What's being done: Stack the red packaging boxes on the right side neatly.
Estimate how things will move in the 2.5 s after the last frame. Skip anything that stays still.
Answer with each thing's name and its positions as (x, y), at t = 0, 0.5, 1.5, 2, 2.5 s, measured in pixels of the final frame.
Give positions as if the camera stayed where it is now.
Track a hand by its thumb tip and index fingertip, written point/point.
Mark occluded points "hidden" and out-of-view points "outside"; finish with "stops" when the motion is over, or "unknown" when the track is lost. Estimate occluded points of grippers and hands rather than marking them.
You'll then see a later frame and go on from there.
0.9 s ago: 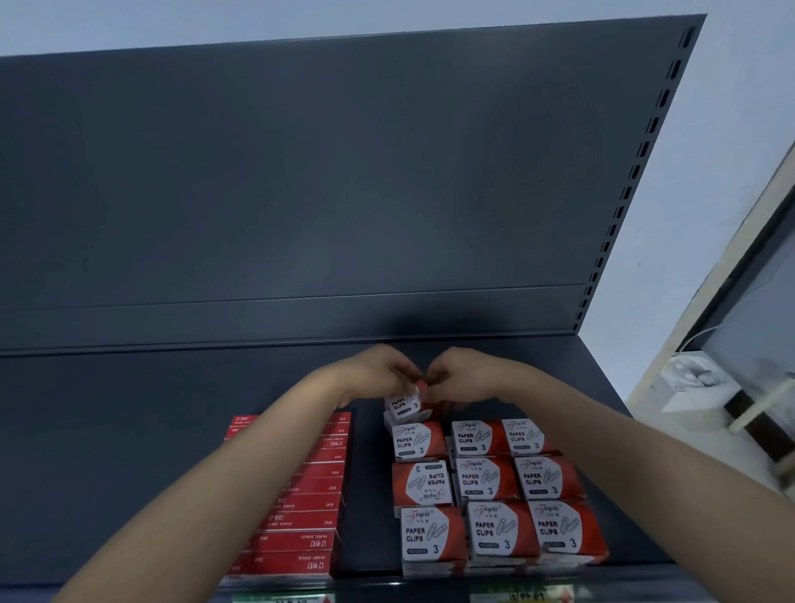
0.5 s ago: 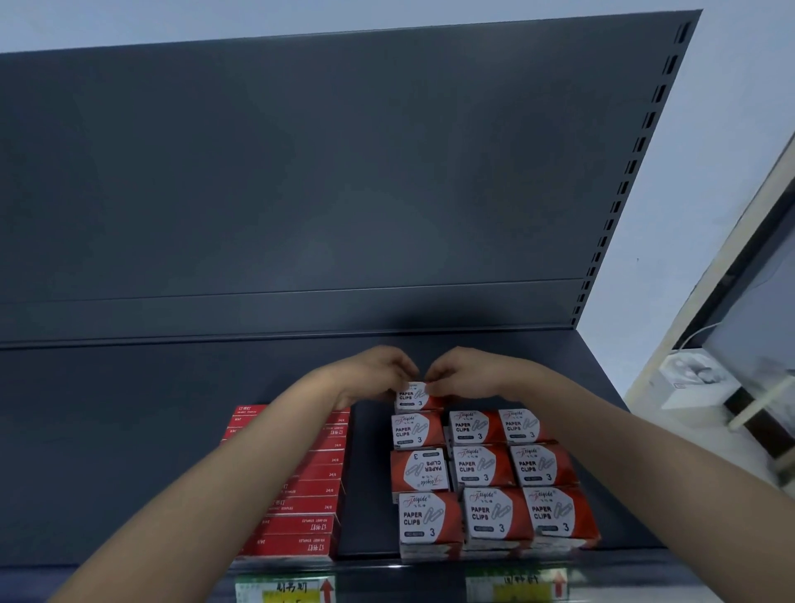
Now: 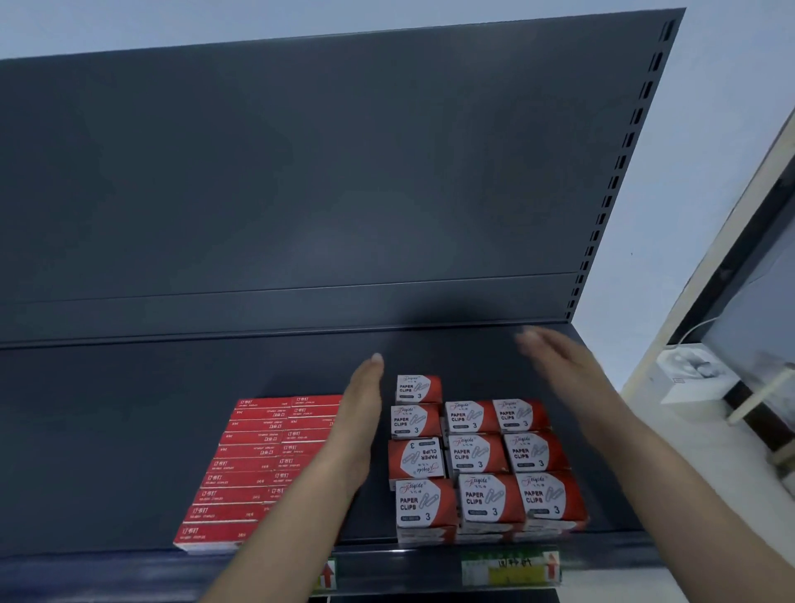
left hand: (383, 351)/(386, 355) (394, 396)/(446, 417) (396, 379)/(438, 395) (394, 398)/(449, 411) (400, 400)/(452, 426)
right hand: (522, 334)/(516, 325) (543, 411)/(508, 428) (421, 362)/(442, 400) (535, 406)/(506, 417) (532, 409)/(515, 413)

